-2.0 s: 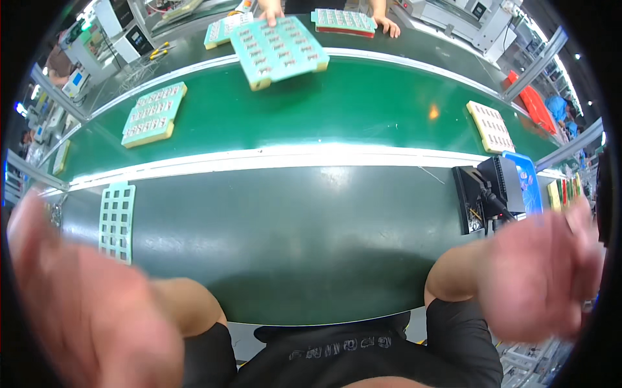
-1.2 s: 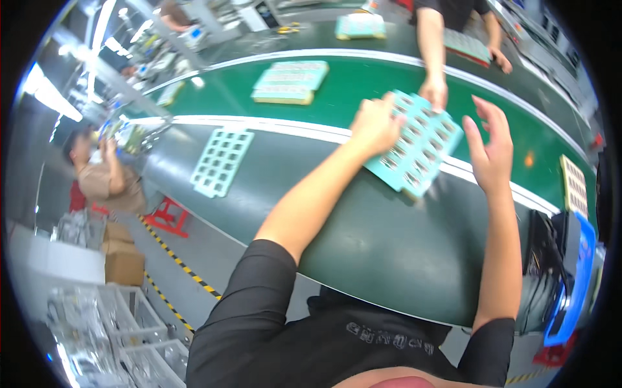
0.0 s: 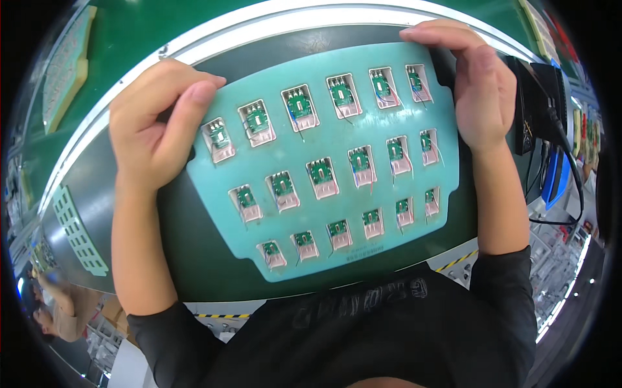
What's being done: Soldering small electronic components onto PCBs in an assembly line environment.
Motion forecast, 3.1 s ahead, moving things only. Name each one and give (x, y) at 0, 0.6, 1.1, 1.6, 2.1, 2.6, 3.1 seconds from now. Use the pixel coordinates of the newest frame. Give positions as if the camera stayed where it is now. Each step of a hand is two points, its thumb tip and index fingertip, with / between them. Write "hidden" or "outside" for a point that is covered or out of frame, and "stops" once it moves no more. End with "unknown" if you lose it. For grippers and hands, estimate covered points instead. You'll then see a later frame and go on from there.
teal fixture tray loaded with circuit boards: (338, 169) (334, 170) (333, 162) (334, 166) (340, 148) (334, 130) (340, 168)
left hand: (205, 81)/(211, 82) (184, 88)/(193, 83) (180, 90)/(191, 83) (171, 92)/(181, 82) (195, 64)/(204, 57) (193, 49)/(200, 42) (195, 85)/(202, 56)
right hand: (490, 50)/(420, 33) (483, 32)/(420, 35) (484, 33)/(412, 32) (489, 142)/(448, 91) (455, 239)/(484, 177) (460, 192)/(485, 160) (478, 72)/(488, 98)

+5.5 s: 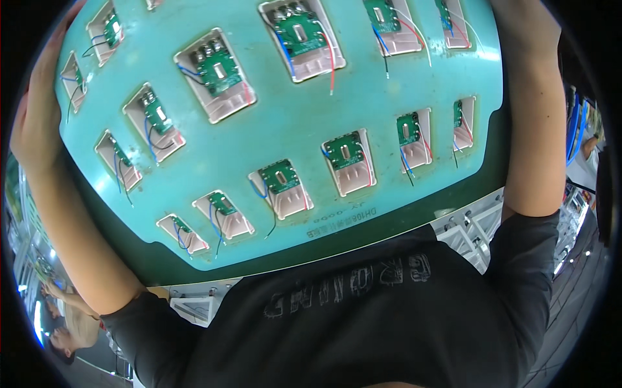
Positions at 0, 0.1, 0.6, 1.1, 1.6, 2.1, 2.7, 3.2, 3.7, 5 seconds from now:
teal fixture tray loaded with circuit boards: (262, 63) (259, 59) (246, 45) (232, 69) (246, 77) (289, 46) (260, 47) (268, 33) (280, 10) hidden
black-handled soldering iron: hidden hidden hidden hidden hidden hidden hidden hidden (558, 308) (433, 378)

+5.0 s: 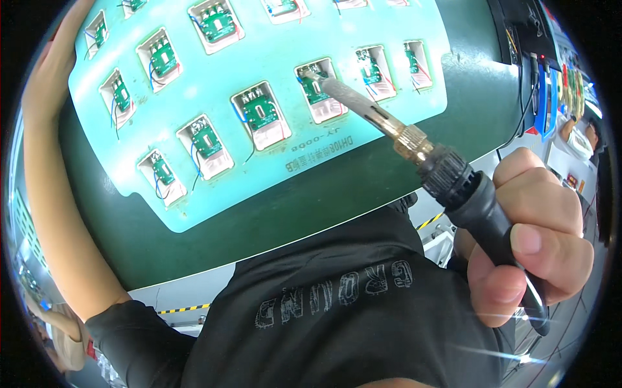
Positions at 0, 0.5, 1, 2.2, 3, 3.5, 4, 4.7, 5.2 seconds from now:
teal fixture tray loaded with circuit boards: hidden hidden (251, 19) (234, 24) (231, 25) (226, 25) (207, 44) stops
black-handled soldering iron: (455, 186) (447, 183) (501, 190) (480, 183) (471, 173) (553, 139) (518, 101) (512, 82) (508, 89)
right hand: (479, 307)/(529, 230) (474, 324)/(525, 245) (539, 306)/(560, 244) (556, 295)/(567, 263) (560, 286)/(567, 256) (577, 196)/(570, 175) (545, 159)/(539, 128) (540, 140)/(518, 115) (538, 144)/(538, 120)

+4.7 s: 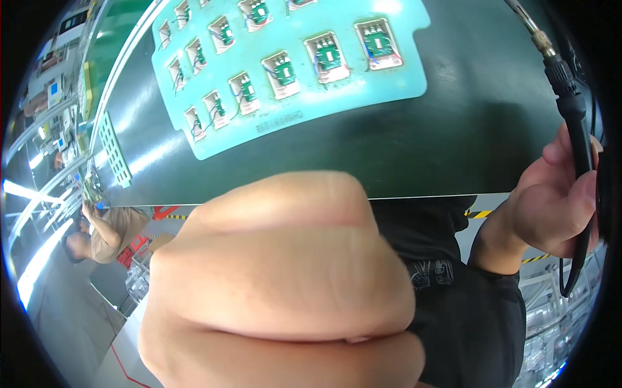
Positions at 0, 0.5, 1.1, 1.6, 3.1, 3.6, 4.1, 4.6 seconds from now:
black-handled soldering iron: (566, 89) (561, 98) (558, 240) (522, 199) (577, 174) (568, 186) (569, 192) (573, 177)
right hand: (591, 180)/(572, 139) (587, 185)/(594, 149) unknown

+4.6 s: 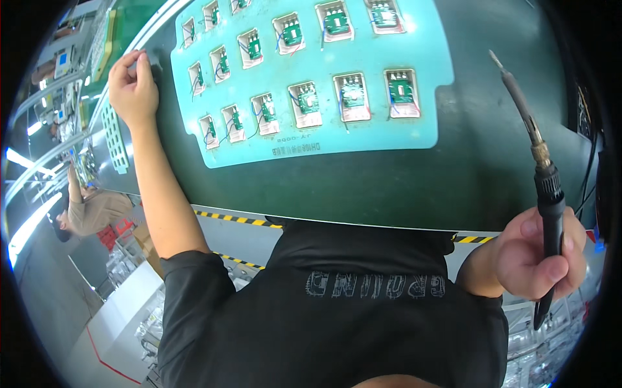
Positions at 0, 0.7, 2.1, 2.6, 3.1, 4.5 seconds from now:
black-handled soldering iron: (549, 192) (572, 179) (576, 153) (576, 152) (585, 160) hidden
right hand: (557, 279)/(572, 236) (574, 271)/(585, 225) (586, 231)/(589, 202) (587, 225)/(593, 197) (593, 232)/(597, 202) unknown

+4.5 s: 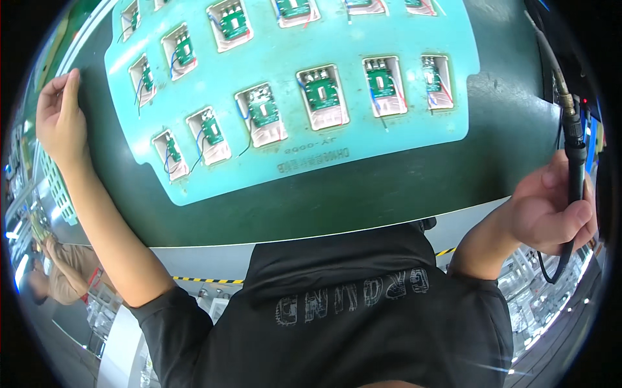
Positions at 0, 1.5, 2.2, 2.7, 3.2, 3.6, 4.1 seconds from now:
black-handled soldering iron: (574, 141) hidden (492, 167) (460, 138) (435, 148) (420, 148) (430, 142)
left hand: (72, 76)/(68, 75) (75, 69)/(74, 67) (80, 58)/(78, 57) (85, 56)/(82, 54) (85, 58)/(82, 54) (82, 62)/(81, 58) (82, 63)/(79, 60)

